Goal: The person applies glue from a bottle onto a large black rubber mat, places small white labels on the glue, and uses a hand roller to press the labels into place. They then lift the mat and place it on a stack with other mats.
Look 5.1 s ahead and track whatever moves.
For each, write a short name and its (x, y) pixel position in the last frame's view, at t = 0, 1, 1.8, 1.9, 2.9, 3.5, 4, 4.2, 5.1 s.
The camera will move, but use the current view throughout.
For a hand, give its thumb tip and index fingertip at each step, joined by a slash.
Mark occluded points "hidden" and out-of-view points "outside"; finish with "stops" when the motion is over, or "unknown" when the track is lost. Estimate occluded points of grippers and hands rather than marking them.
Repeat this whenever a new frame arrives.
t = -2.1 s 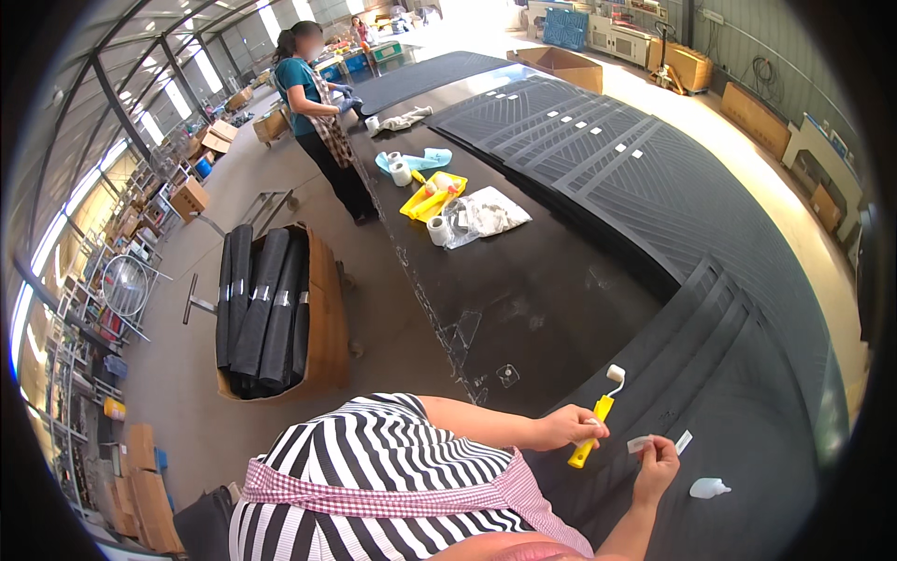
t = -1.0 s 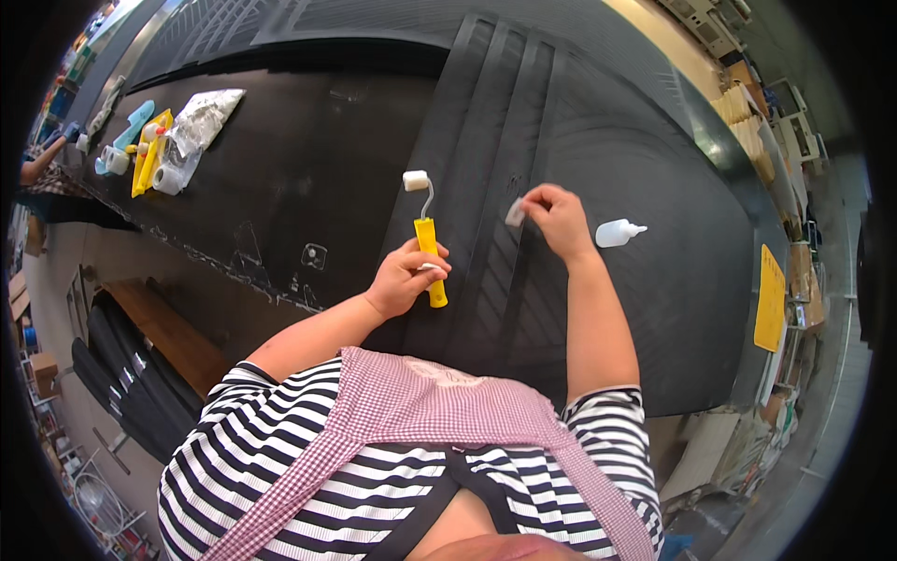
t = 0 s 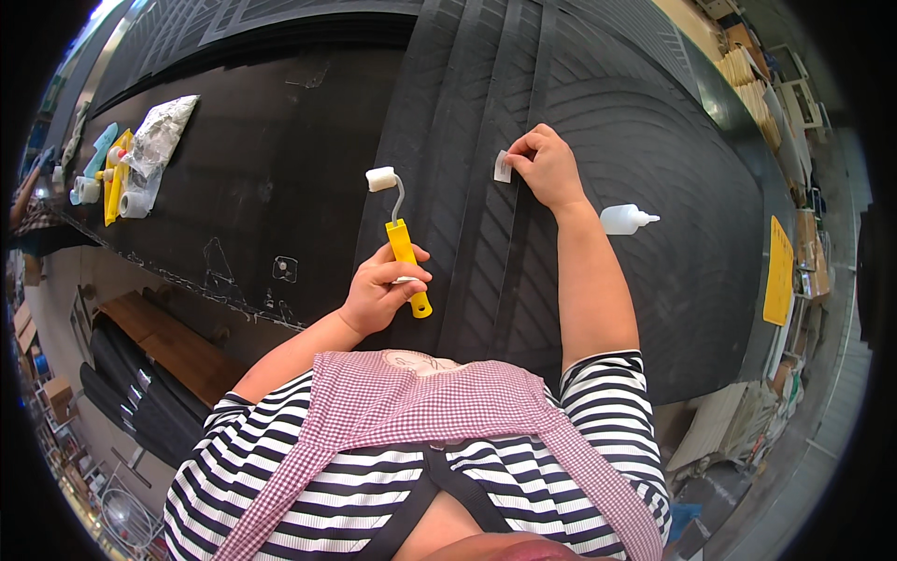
yellow-handled hand roller: (401, 241) (401, 236) (509, 222) (507, 217) (511, 207) (506, 241) (507, 221) (508, 205) (332, 218)
bunch of small white labels: (408, 280) (405, 270) (446, 260) (445, 263) (445, 265) (445, 266) (448, 266) (447, 267) (339, 251)
left hand: (426, 287)/(426, 281) (424, 277)/(431, 275) (461, 269)/(470, 268) (463, 270)/(472, 271) (461, 272)/(471, 273) (463, 275)/(471, 273) (464, 276)/(471, 274) (462, 275)/(470, 277) (357, 258)/(363, 255)
right hand: (510, 157)/(514, 156) (508, 221)/(518, 222) (501, 262)/(516, 228) (502, 254)/(515, 223) (504, 242)/(516, 215) (498, 280)/(512, 246) (502, 257)/(516, 224) (502, 239)/(517, 206) (612, 227)/(651, 234)

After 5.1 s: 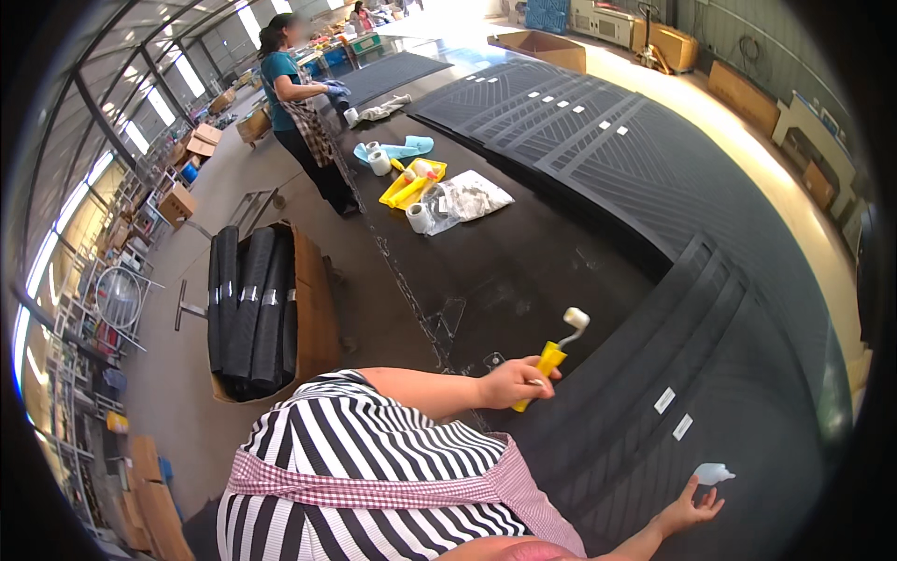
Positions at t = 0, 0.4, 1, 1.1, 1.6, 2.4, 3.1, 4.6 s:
yellow-handled hand roller: (549, 360) (536, 353) (524, 355) stops
white plastic glue bottle: (712, 474) (721, 470) (690, 418) (688, 403) (667, 377) (670, 375) (663, 384) (663, 387)
bunch of small white labels: (537, 383) (527, 377) (517, 379) stops
left hand: (544, 395)/(548, 396) (533, 387)/(537, 389) (525, 387)/(528, 384) stops
right hand: (699, 476)/(721, 493) (710, 460)/(719, 463) (693, 423)/(692, 424) (687, 409)/(689, 409) (661, 375)/(667, 378) (667, 372)/(667, 377) (661, 382)/(661, 386) (659, 385)/(663, 389)

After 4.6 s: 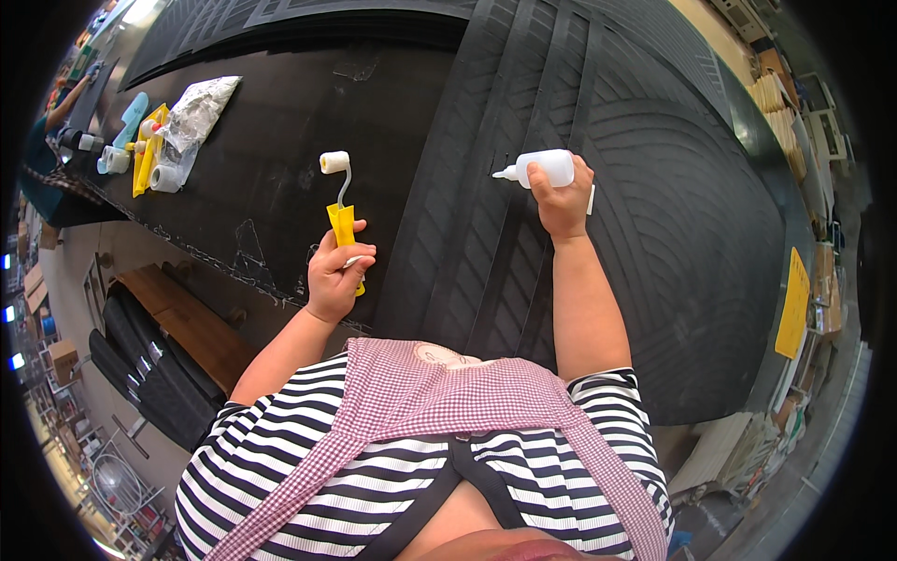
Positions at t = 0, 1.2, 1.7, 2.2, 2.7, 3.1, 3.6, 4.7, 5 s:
yellow-handled hand roller: (342, 224) (342, 224) (341, 224) (343, 224) (423, 198) (447, 203) (431, 193) (427, 189) (438, 188)
white plastic glue bottle: (540, 170) (547, 160) (546, 165) (637, 219) (637, 237) stops
bunch of small white labels: (352, 261) (352, 261) (351, 261) (352, 260) (420, 222) (440, 228) (439, 214) (434, 212) (444, 213)
left hand: (375, 259)/(373, 252) (377, 259)/(373, 252) (375, 259)/(373, 252) (374, 257)/(372, 248) (437, 208)/(441, 206) (457, 211)/(461, 215) (456, 223)/(461, 217) (450, 214)/(455, 217) (458, 218)/(462, 219)
right hand: (533, 166)/(541, 168) (538, 156)/(545, 162) (539, 159)/(546, 164) (645, 219)/(632, 215) (654, 237)/(626, 220) (455, 242)/(461, 242) (486, 229)/(483, 229) (507, 183)/(504, 177) (494, 201)/(493, 198)

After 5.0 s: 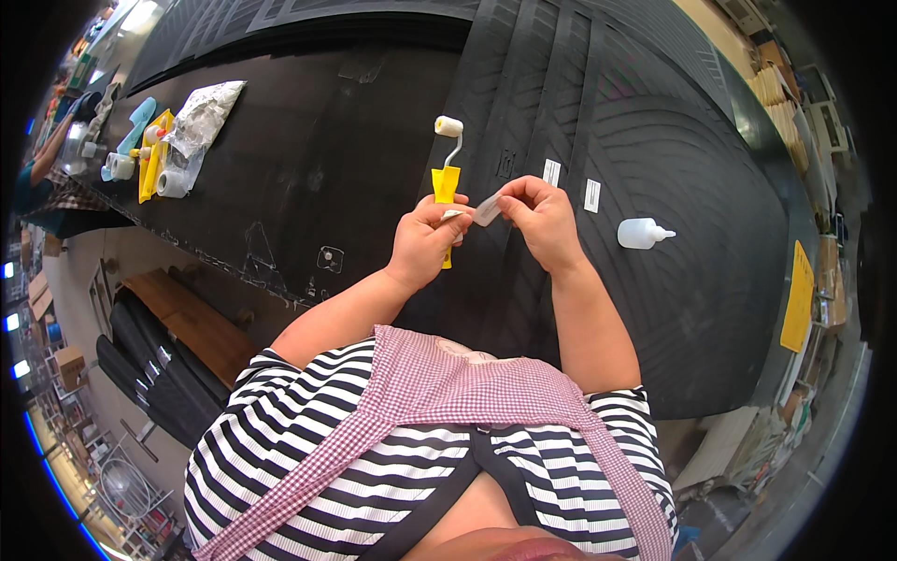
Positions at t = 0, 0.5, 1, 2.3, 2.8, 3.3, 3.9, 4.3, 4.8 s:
yellow-handled hand roller: (446, 189) (434, 190) (434, 190) (486, 237) (502, 216) (515, 193) (504, 234) (504, 243) (509, 199)
small white label: (489, 209) (504, 172) stops
bunch of small white labels: (453, 213) (446, 224) (445, 225) (455, 233) (448, 251) stops
left hand: (466, 218)/(471, 219) (458, 230)/(463, 221) (459, 232)/(462, 222) (467, 239)/(481, 243) (459, 261)/(466, 258) stops
right hand: (502, 201)/(500, 198) (514, 162)/(517, 163) (513, 154)/(517, 155) (473, 284)/(497, 236) (490, 242)/(505, 212) (510, 208)/(518, 181) (493, 262)/(506, 229) (492, 275)/(504, 242) (498, 221)/(511, 194)

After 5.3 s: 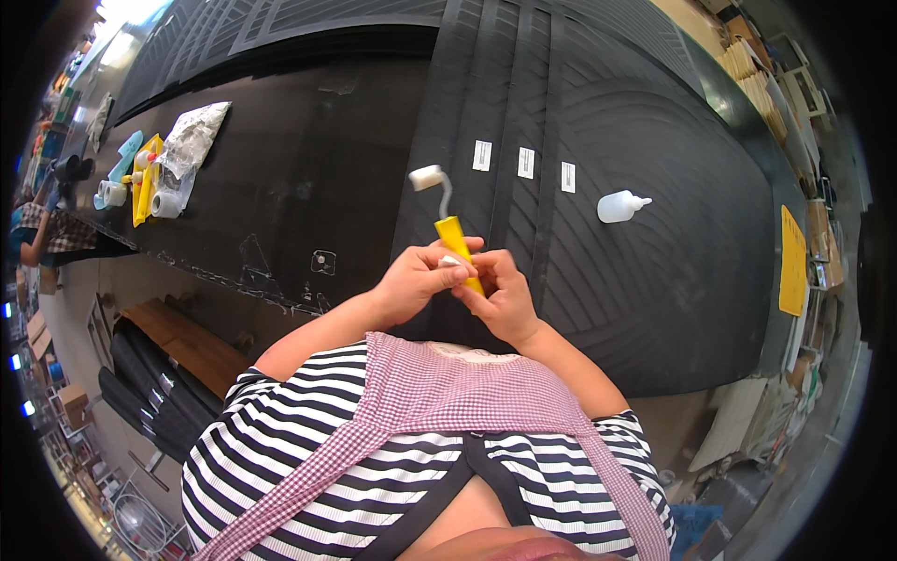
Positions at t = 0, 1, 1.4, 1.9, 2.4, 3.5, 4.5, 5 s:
yellow-handled hand roller: (451, 234) (339, 217) stops
white plastic glue bottle: (619, 206) (475, 147) (446, 125) (470, 125) (469, 134) (484, 133) (475, 146) (482, 134)
bunch of small white labels: (450, 261) (353, 241) stops
left hand: (461, 267)/(471, 267) (369, 241)/(372, 236) stops
right hand: (463, 281)/(478, 263) (480, 145)/(482, 140) (442, 132)/(462, 122) (459, 123)/(470, 128) (457, 132)/(469, 137) (468, 131)/(484, 136) (459, 145)/(471, 148) (468, 129)/(475, 135)

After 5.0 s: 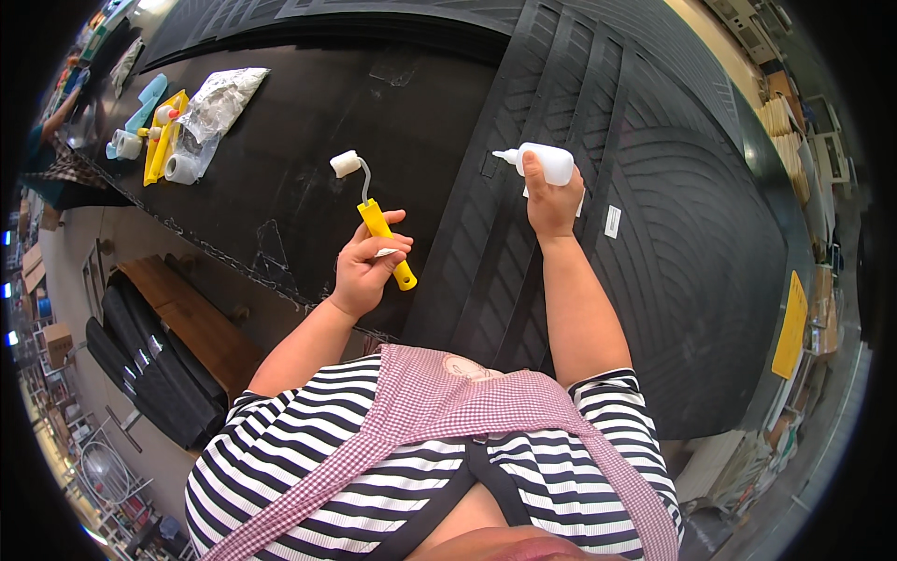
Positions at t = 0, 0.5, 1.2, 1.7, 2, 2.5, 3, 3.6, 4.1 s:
yellow-handled hand roller: (374, 220) (374, 220) (374, 219) (378, 219) (375, 218) (441, 218) (461, 222) (452, 210) (463, 220)
white plastic glue bottle: (541, 163) (538, 162) (535, 168) (609, 194) (648, 270) stops
bunch of small white labels: (385, 252) (385, 252) (385, 252) (389, 251) (385, 246) (443, 234) (458, 234) (452, 225) (464, 247)
right hand: (528, 154)/(531, 161) (521, 155)/(536, 162) (521, 160)/(533, 169) (628, 192)/(600, 187) (657, 268)/(642, 271) (657, 280)/(629, 259) (482, 252)/(478, 250) (491, 234)/(487, 235) (493, 237)/(488, 244)

